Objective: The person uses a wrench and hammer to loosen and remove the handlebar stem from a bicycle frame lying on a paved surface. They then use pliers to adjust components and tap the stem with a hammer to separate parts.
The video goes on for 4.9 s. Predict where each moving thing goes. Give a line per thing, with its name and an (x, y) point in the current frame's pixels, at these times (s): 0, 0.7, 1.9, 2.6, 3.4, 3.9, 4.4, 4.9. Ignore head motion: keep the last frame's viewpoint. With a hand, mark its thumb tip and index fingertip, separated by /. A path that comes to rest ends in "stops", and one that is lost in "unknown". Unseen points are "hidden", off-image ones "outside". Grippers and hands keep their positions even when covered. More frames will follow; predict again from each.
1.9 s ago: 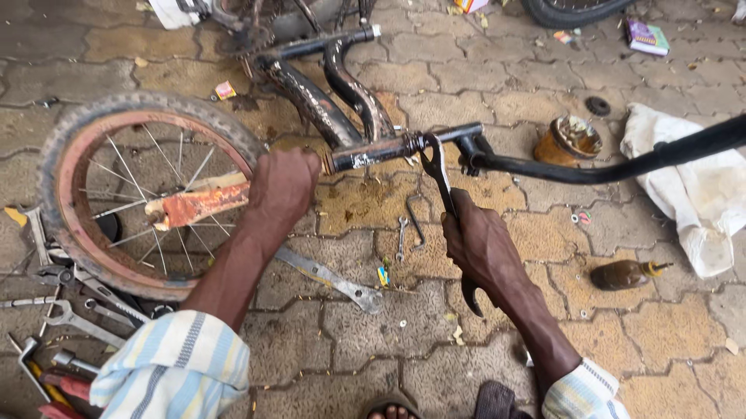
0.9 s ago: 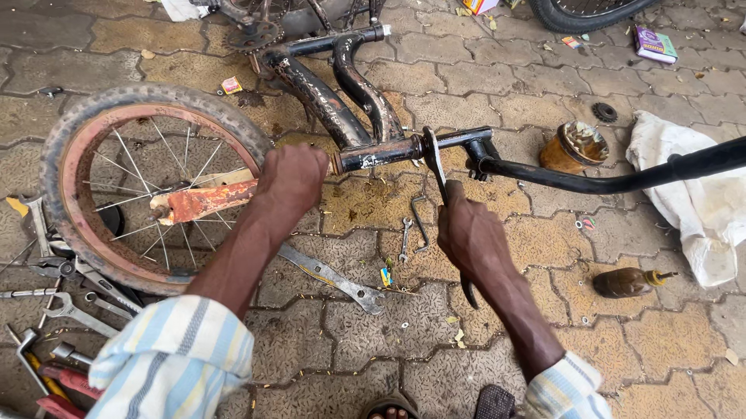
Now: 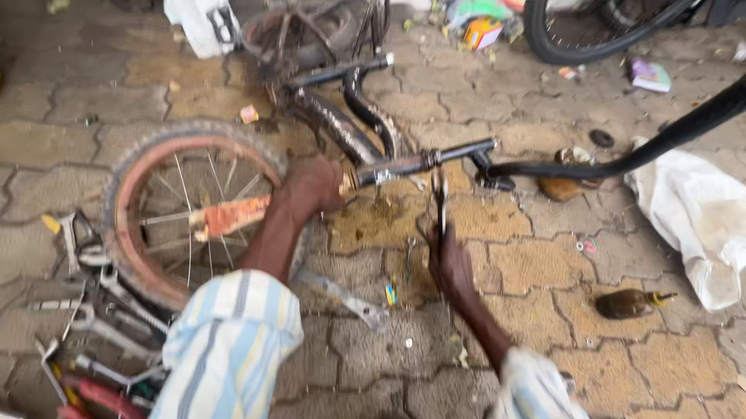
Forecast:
large black double open-ended wrench: (443, 230) (489, 229) (435, 225) (489, 230) (484, 228) (458, 239) (449, 267) (503, 227)
left hand: (327, 197)/(327, 193) (327, 202)/(324, 195) (337, 209)/(322, 195) (322, 184)/(325, 198) (333, 192)/(338, 191) (355, 203)/(335, 201) (336, 194)/(335, 189) (339, 181)/(340, 198)
right hand: (432, 220)/(430, 219) (462, 202)/(468, 216) (420, 210)/(433, 194) (463, 206)/(465, 214) (476, 229)/(491, 233) (450, 242)/(460, 224) (441, 278)/(453, 258) (492, 231)/(497, 236)

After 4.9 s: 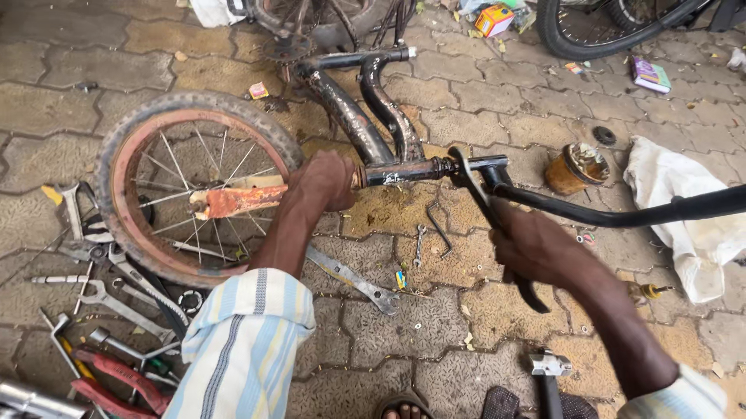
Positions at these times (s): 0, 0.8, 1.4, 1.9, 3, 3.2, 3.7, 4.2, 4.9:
large black double open-ended wrench: (498, 227) (481, 231) (446, 239) (459, 268) (483, 232) (477, 237) (435, 230) (470, 248) (467, 233)
left hand: (339, 171)/(339, 188) (335, 176)/(338, 187) (330, 182)/(335, 187) (329, 177)/(329, 188) (334, 169)/(333, 186) (329, 189)/(332, 193) (339, 191)/(331, 180) (336, 199)/(331, 190) (337, 193)/(335, 188)
right hand: (488, 230)/(492, 235) (481, 231)/(486, 244) (431, 242)/(446, 216) (454, 279)/(457, 251) (481, 230)/(482, 233) (472, 244)/(475, 236) (423, 229)/(441, 210) (466, 264)/(469, 253) (467, 244)/(471, 242)

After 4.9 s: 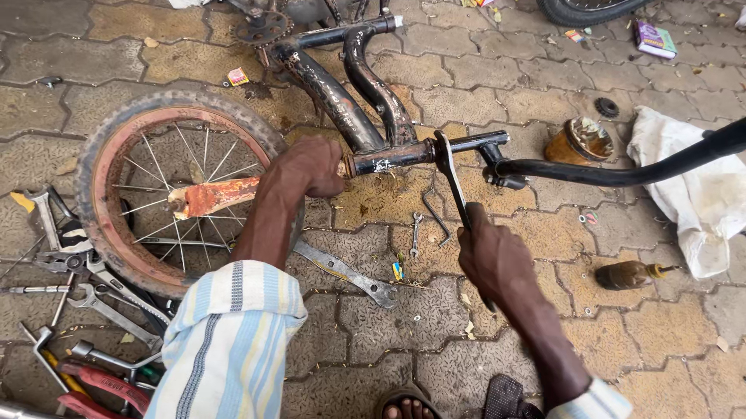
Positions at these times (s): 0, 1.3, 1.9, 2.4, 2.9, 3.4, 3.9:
large black double open-ended wrench: (466, 219) (493, 225) (469, 218) (451, 235) (489, 216) (468, 211) (464, 236)
left hand: (328, 183)/(325, 178) (324, 184)/(324, 180) (323, 183)/(325, 182) (339, 189)/(332, 189) (336, 189)/(333, 189) (337, 190)/(332, 187) (345, 189)/(336, 185)
right hand: (466, 230)/(470, 227) (471, 216)/(479, 215) (462, 216)/(470, 213) (447, 238)/(452, 227) (470, 202)/(473, 191) (457, 208)/(466, 204) (454, 224)/(460, 211)

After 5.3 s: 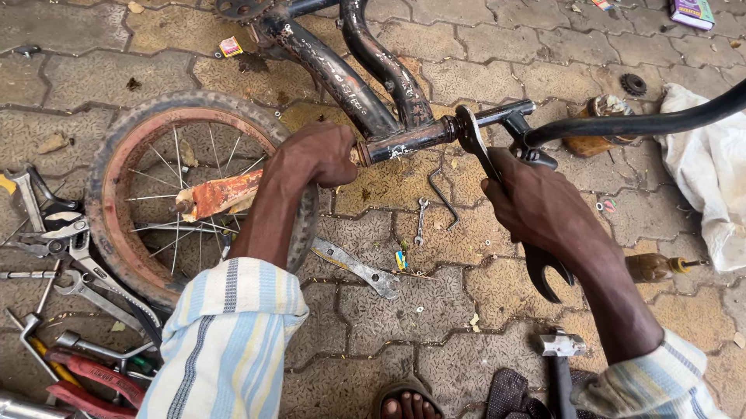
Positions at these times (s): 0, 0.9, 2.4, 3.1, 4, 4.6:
small black bicycle with rusty orange fork: (403, 143) (402, 142) (404, 143) (403, 121) stops
large black double open-ended wrench: (507, 198) (477, 229) (454, 202) (433, 276) (447, 292) (447, 292)
silver slip-joint pliers: (106, 279) (106, 279) (106, 279) (106, 279) (108, 244) outside
left hand: (338, 171)/(336, 168) (340, 169)/(339, 168) (335, 168)/(339, 168) (325, 129)/(336, 122) (99, 237)/(88, 256) outside
right hand: (486, 183)/(491, 178) (469, 210)/(477, 183) (449, 197)/(455, 182) (431, 262)/(430, 250) (393, 292)/(389, 285) (391, 295)/(383, 281)

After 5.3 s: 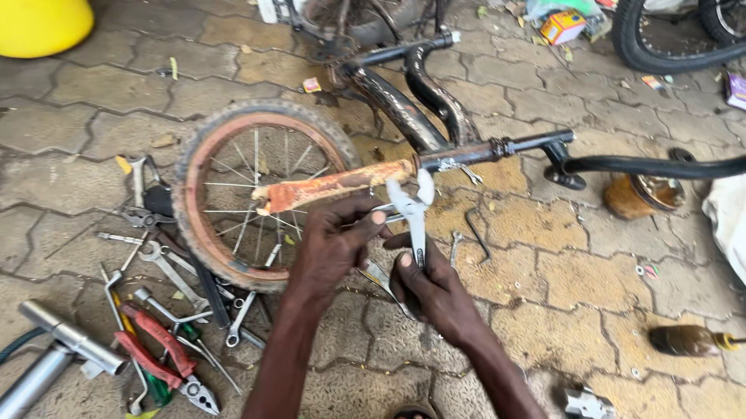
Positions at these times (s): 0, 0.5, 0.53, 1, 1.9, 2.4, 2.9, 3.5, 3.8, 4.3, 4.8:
small black bicycle with rusty orange fork: (452, 157) (452, 157) (452, 157) (452, 157) (449, 161) (454, 163) (423, 179) (439, 175) (444, 177) stops
silver slip-joint pliers: (413, 221) (418, 238) (418, 239) (441, 259) (538, 202) (538, 195) (475, 213) (521, 214) (530, 208) (513, 220) (497, 210)
left hand: (382, 222)/(387, 214) (402, 236)/(405, 228) (403, 237)/(406, 228) (432, 256)/(430, 245) (387, 168)/(379, 173) (371, 180)/(377, 177) (345, 184)/(367, 169) (363, 190)/(359, 180) (360, 189)/(360, 188) (355, 187)/(360, 191) (353, 193)/(377, 187)
right hand: (404, 258)/(390, 245) (407, 266)/(398, 256) (407, 266)/(398, 258) (421, 302)/(410, 305) (539, 218)/(539, 218) (531, 206)/(527, 231) (462, 221)/(465, 206) (510, 219)/(502, 235) (524, 222)/(514, 232) (495, 233)/(493, 226) (480, 220)/(480, 212)

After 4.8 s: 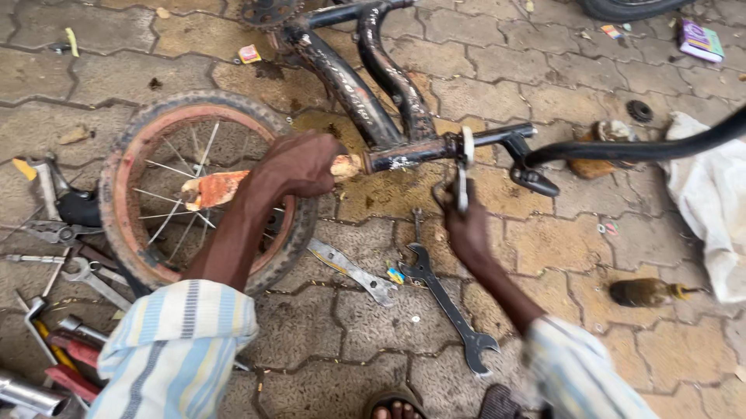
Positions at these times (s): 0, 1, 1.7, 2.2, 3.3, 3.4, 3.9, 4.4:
silver slip-joint pliers: (463, 180) (469, 181) (462, 179) (479, 183) (473, 183) (489, 182) (459, 183) (488, 183)
left hand: (307, 176)/(333, 166) (319, 177)/(325, 171) (315, 178)/(320, 179) (313, 180)/(320, 181) (322, 180)/(322, 180) (321, 179)/(324, 178) (316, 182)/(328, 178) (315, 181)/(331, 174)
right hand: (446, 194)/(445, 185) (449, 193)/(447, 191) (443, 187)/(442, 184) (462, 192)/(462, 204) (459, 192)/(456, 180) (479, 194)/(476, 187) (448, 182)/(447, 175) (473, 186)/(475, 192)

